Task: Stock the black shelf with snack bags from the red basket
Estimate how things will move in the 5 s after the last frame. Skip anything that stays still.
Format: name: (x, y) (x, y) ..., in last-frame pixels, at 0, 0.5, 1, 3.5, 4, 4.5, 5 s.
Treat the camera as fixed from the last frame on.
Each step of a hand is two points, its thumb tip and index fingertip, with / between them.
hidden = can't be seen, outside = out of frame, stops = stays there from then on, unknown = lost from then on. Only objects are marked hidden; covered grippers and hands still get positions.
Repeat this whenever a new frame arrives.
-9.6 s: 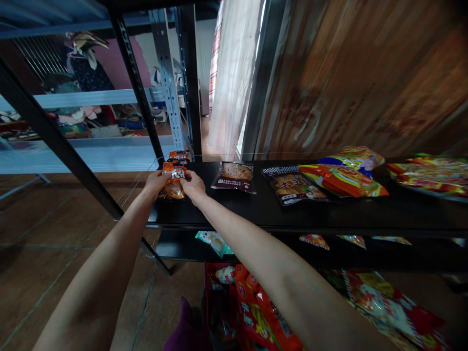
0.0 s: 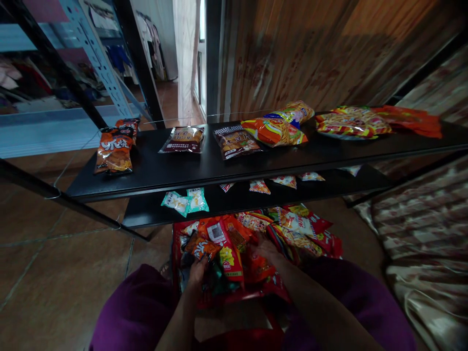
orange and black snack bag: (200, 250) (199, 245) (201, 246) (209, 249) (210, 252) (210, 243) (200, 227)
large orange-red snack pack: (250, 253) (248, 256) (245, 257) (249, 275) stops
right hand: (251, 244)/(253, 233) (238, 248)/(238, 241) (247, 256)/(240, 249) (215, 233)/(216, 230) (215, 233)/(213, 234) unknown

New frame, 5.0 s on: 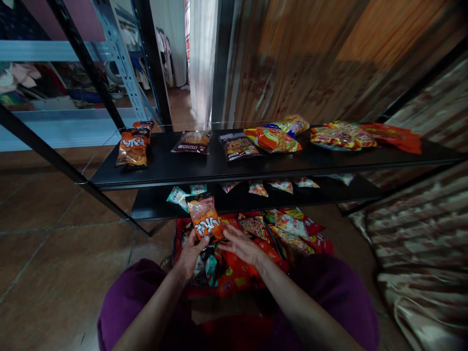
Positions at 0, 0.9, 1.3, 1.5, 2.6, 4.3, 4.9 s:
orange and black snack bag: (205, 218) (200, 231) (201, 231) (214, 232) (220, 233) (198, 244) (197, 244)
left hand: (209, 236)/(207, 226) (183, 211)/(180, 216) (180, 218)/(179, 219) (189, 243)/(191, 228) (210, 265)/(211, 267) unknown
right hand: (224, 230)/(222, 226) (212, 252)/(219, 257) (216, 251)/(221, 254) (235, 234)/(238, 233) (221, 205)/(223, 206) (217, 260)/(215, 260) (217, 258)/(217, 261)

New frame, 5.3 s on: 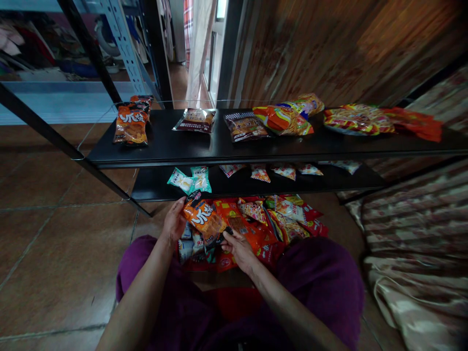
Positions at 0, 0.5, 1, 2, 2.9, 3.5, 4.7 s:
orange and black snack bag: (205, 217) (208, 212) (205, 211) (202, 214) (197, 208) (198, 216) (200, 220)
left hand: (184, 202)/(185, 200) (195, 211)/(188, 202) (199, 210)/(187, 196) (196, 206)/(189, 200) (190, 208)/(188, 199) (181, 199)/(182, 200) (193, 197)/(191, 203)
right hand: (223, 232)/(224, 235) (224, 229)/(228, 229) (216, 230)/(220, 220) (207, 232)/(210, 232) (215, 229)/(219, 216) (214, 233)/(218, 228) (216, 236)/(218, 231)

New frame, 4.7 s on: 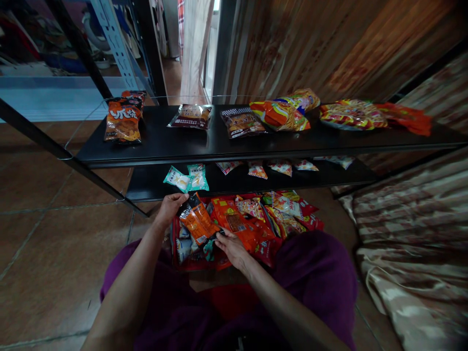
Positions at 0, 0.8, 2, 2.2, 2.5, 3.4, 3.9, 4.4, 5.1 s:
orange and black snack bag: (198, 219) (204, 226) (208, 218) (208, 218) (207, 216) (202, 217) (199, 208) (169, 198) (181, 204)
right hand: (215, 235)/(217, 229) (221, 237)/(225, 234) (220, 234)/(227, 234) (221, 233)/(228, 232) (221, 231)/(226, 231) (212, 236)/(213, 220) (215, 225)/(214, 232) (181, 223)/(182, 217) (187, 229)/(189, 229)

